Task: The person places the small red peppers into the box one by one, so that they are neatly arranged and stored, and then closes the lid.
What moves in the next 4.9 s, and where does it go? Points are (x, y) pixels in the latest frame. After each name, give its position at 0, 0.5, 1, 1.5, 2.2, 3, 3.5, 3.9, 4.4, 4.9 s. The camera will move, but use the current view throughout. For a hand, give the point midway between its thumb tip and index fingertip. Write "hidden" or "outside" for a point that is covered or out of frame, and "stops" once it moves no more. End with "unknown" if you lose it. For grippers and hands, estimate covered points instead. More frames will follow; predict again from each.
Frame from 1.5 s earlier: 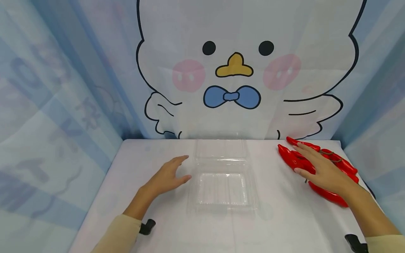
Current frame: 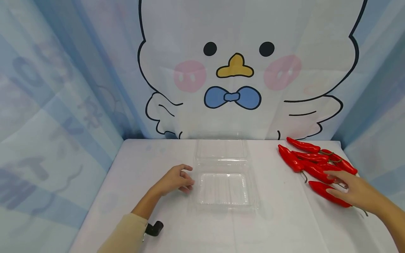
small red pepper: (329, 194) (329, 194) (329, 194) (328, 192) (329, 193) (328, 192) (329, 187) (326, 180) (316, 171) (299, 164)
right hand: (325, 184) (331, 191) (331, 194) (330, 196) (328, 194) (328, 192) (332, 188) (328, 183) (317, 175) (300, 166)

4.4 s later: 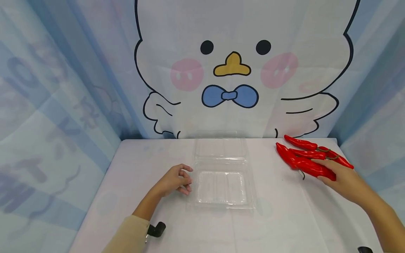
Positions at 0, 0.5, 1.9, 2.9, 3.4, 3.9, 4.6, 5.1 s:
small red pepper: (313, 168) (296, 161) (254, 162) (232, 165) (226, 167) (222, 172) (218, 174) (217, 176)
right hand: (315, 172) (298, 164) (256, 163) (236, 165) (230, 168) (227, 172) (223, 174) (222, 176)

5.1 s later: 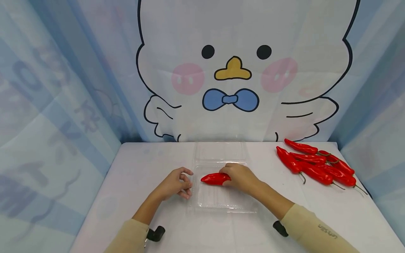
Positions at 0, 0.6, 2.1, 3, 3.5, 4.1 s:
right hand: (222, 179) (221, 180) (223, 176) (226, 176) (240, 167) (268, 160)

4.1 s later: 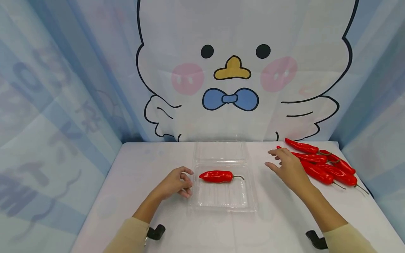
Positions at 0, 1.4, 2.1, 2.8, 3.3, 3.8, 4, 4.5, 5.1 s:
right hand: (268, 159) (286, 157) (286, 159) (284, 159) (285, 156) (286, 159) (287, 160) (287, 163) (283, 165)

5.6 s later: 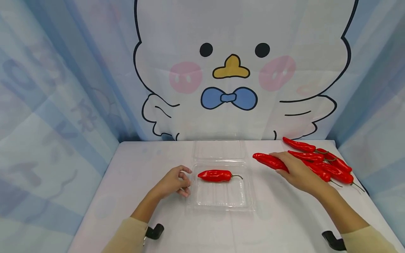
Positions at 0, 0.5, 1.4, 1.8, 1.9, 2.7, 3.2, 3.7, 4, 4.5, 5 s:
small red pepper: (271, 162) (258, 164) (240, 170) (233, 171) (232, 172) (220, 176) (215, 178) (214, 180) (214, 182) stops
right hand: (274, 166) (261, 168) (244, 171) (237, 173) (236, 173) (225, 177) (220, 178) (219, 181) stops

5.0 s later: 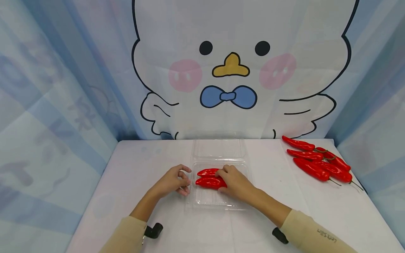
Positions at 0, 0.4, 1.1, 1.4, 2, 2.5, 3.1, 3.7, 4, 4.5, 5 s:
right hand: (219, 183) (219, 182) (226, 178) (236, 173) (267, 163) (289, 164) (306, 167) (309, 172) stops

